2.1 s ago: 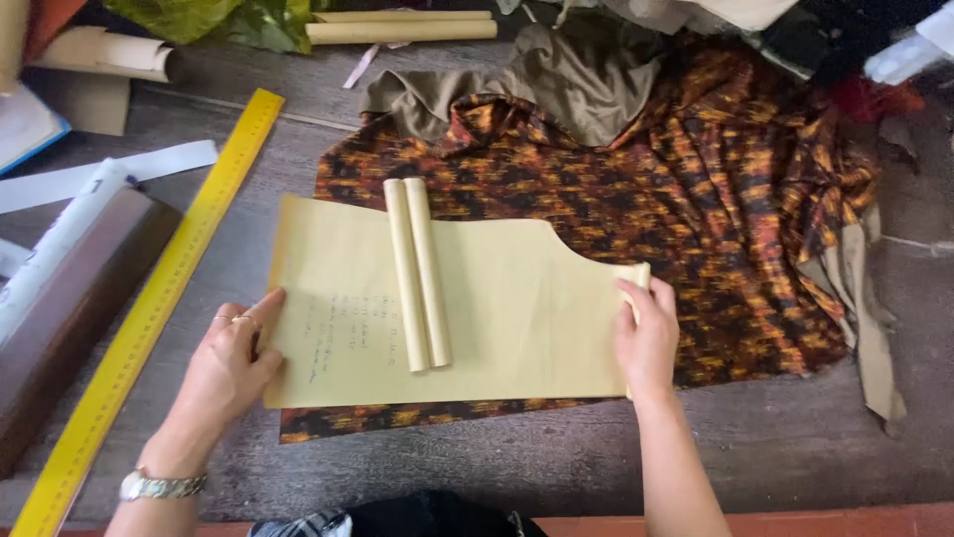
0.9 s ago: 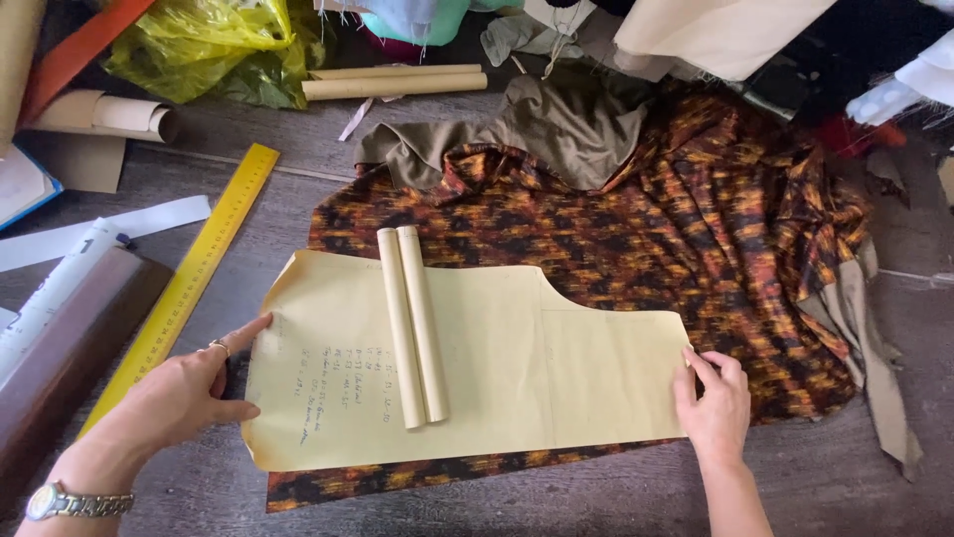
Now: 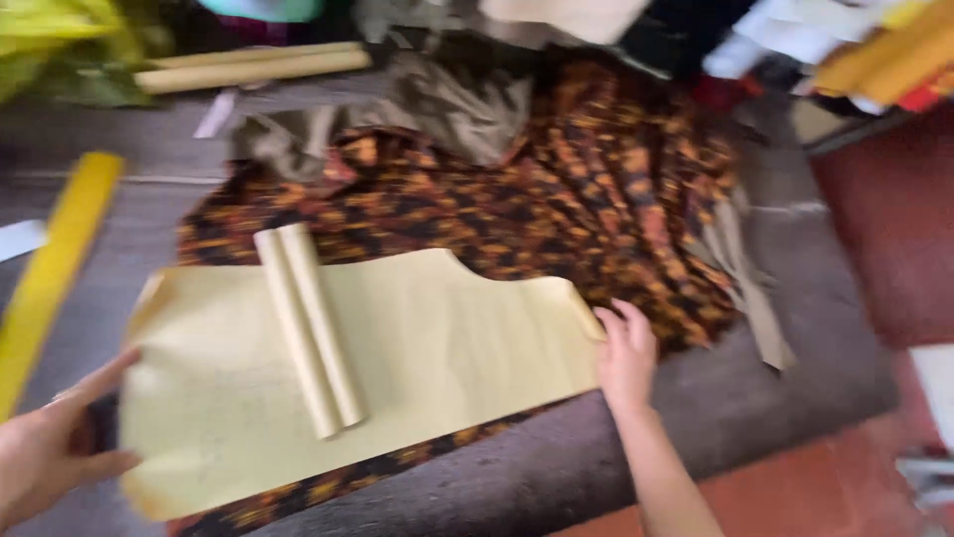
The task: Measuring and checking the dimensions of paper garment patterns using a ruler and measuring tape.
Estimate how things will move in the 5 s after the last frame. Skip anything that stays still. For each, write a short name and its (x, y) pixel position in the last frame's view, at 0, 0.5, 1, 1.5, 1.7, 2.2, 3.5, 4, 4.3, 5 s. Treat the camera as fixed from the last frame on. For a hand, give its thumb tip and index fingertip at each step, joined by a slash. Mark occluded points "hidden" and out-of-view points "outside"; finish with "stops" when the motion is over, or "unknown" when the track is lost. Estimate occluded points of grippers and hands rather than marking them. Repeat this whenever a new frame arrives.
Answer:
flat tan paper pattern with handwriting: (376, 373) (388, 363) (381, 359) (256, 406) (260, 386) (282, 388) (351, 386) (359, 371) (368, 364) (372, 364)
long yellow ruler: (27, 336) (27, 336) (27, 336) (27, 336) (27, 336) outside (321, 348) (333, 349) (363, 343) (411, 330)
left hand: (134, 459)/(130, 354) (154, 442)/(147, 353) (203, 446)/(188, 391) (248, 435)/(244, 389) (253, 439)/(251, 419) (317, 407)/(240, 368) (233, 433)/(181, 406) (226, 429)/(202, 372) (228, 440)/(241, 367) (230, 449)/(286, 371)
right hand: (609, 342)/(600, 311) (613, 347)/(579, 314) (507, 332)/(509, 319) (103, 340)/(29, 337) (79, 327)/(10, 314) (70, 324)/(52, 311) (412, 317)/(417, 316) (482, 340)/(491, 300) (542, 324)/(545, 298) (536, 324)/(548, 295)

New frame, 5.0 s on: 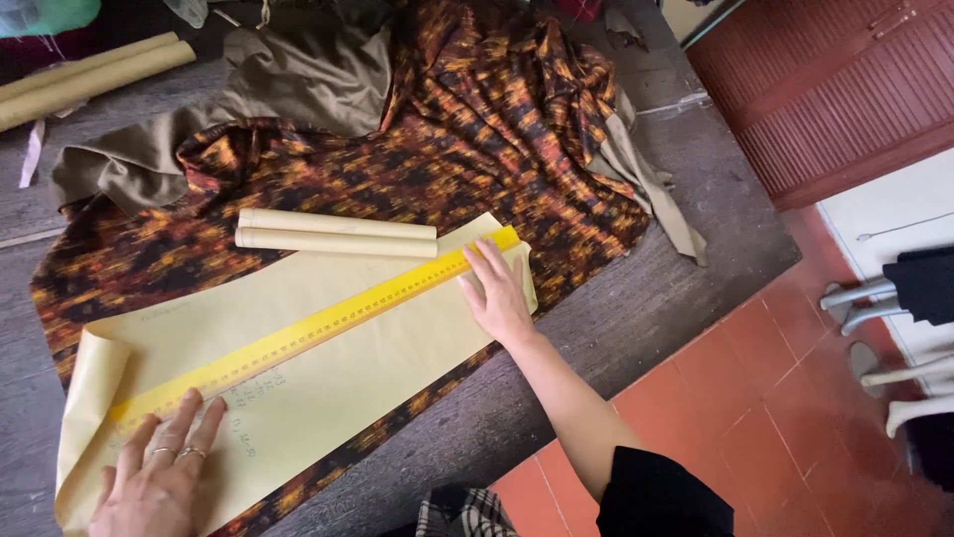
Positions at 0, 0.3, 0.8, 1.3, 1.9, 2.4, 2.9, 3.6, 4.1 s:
flat tan paper pattern with handwriting: (306, 365) (308, 369) (307, 365) (308, 367) (324, 359) (325, 358) (325, 356) (323, 353) (321, 349)
left hand: (182, 494)/(216, 400) (179, 491)/(204, 397) (163, 471)/(194, 392) (166, 472)/(196, 394) (136, 491)/(150, 413) outside/(76, 452) outside/(50, 445) outside/(21, 413) outside/(8, 390)
right hand: (460, 279)/(464, 248) (484, 273)/(504, 246) (526, 258)/(530, 239) (529, 257)/(531, 256) (527, 253)/(528, 254) (534, 281)/(521, 261) stops

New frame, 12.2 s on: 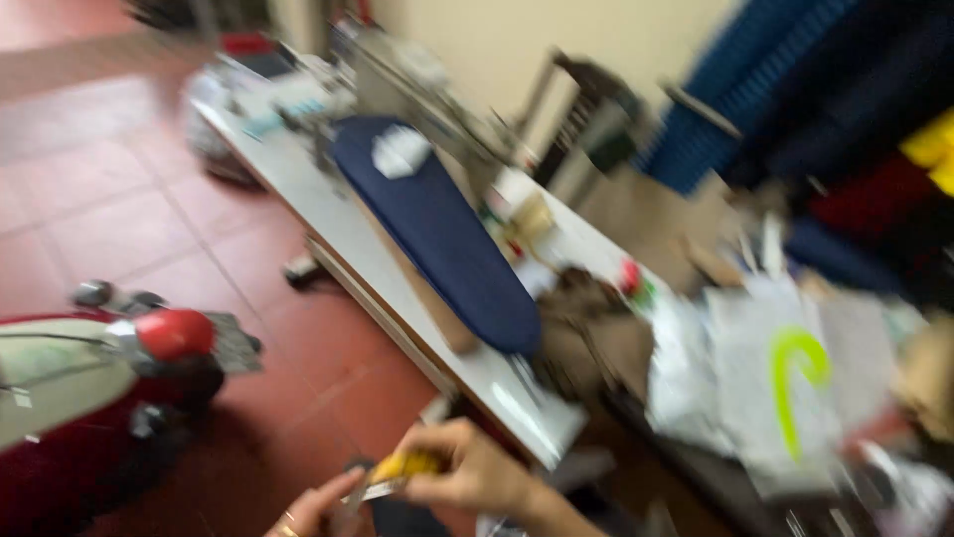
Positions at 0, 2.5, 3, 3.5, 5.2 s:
white and yellow measuring tape: (394, 473) outside outside outside outside

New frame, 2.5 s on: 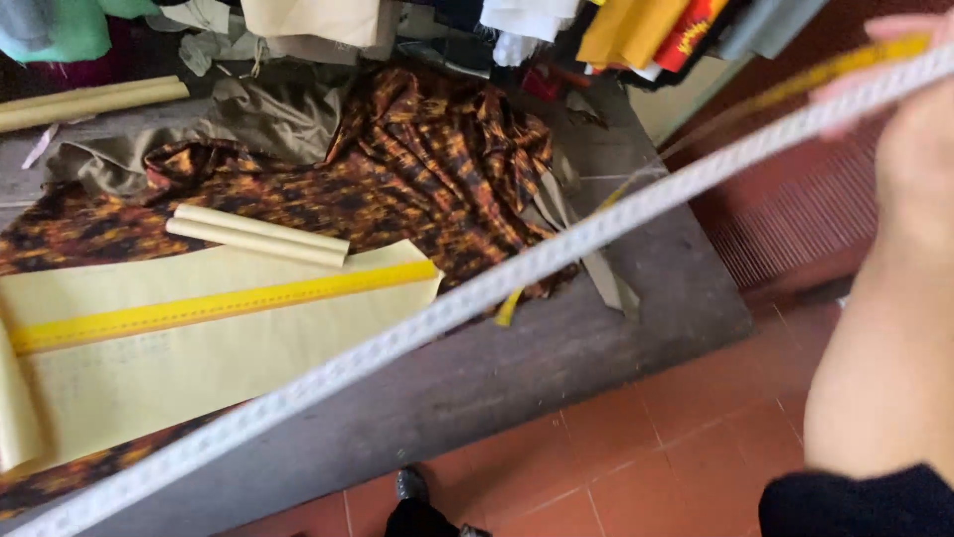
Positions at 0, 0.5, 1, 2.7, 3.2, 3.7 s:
white and yellow measuring tape: (537, 265) (470, 265) (390, 288) (322, 319) (328, 325) (321, 341)
right hand: outside/(870, 27) (643, 106)/(626, 117) (615, 185)/(614, 185) (427, 285)/(427, 278) (441, 286)/(439, 279) (441, 290)/(442, 282)

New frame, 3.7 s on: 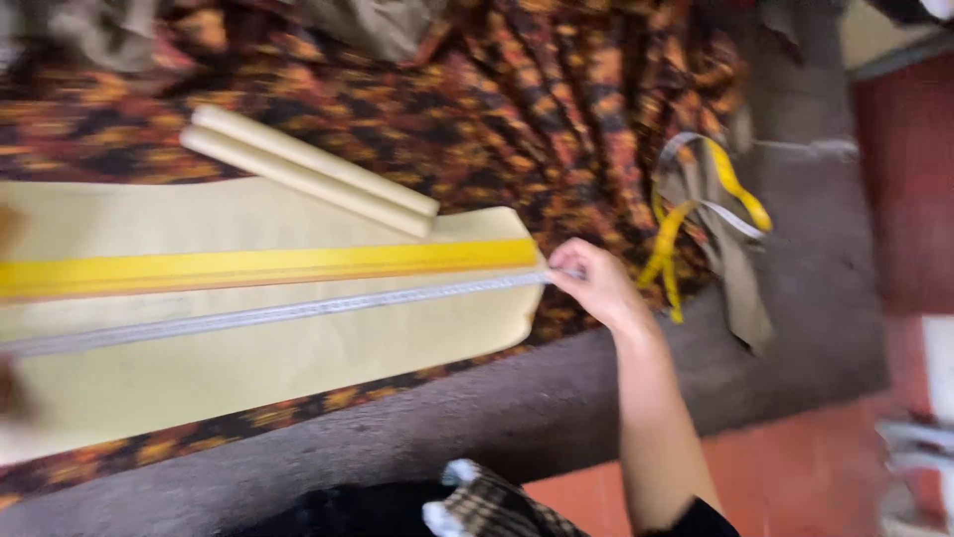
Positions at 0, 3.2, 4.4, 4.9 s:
white and yellow measuring tape: (388, 300) (383, 301) (373, 315) (357, 323)
left hand: (38, 344)/(27, 333) outside outside outside

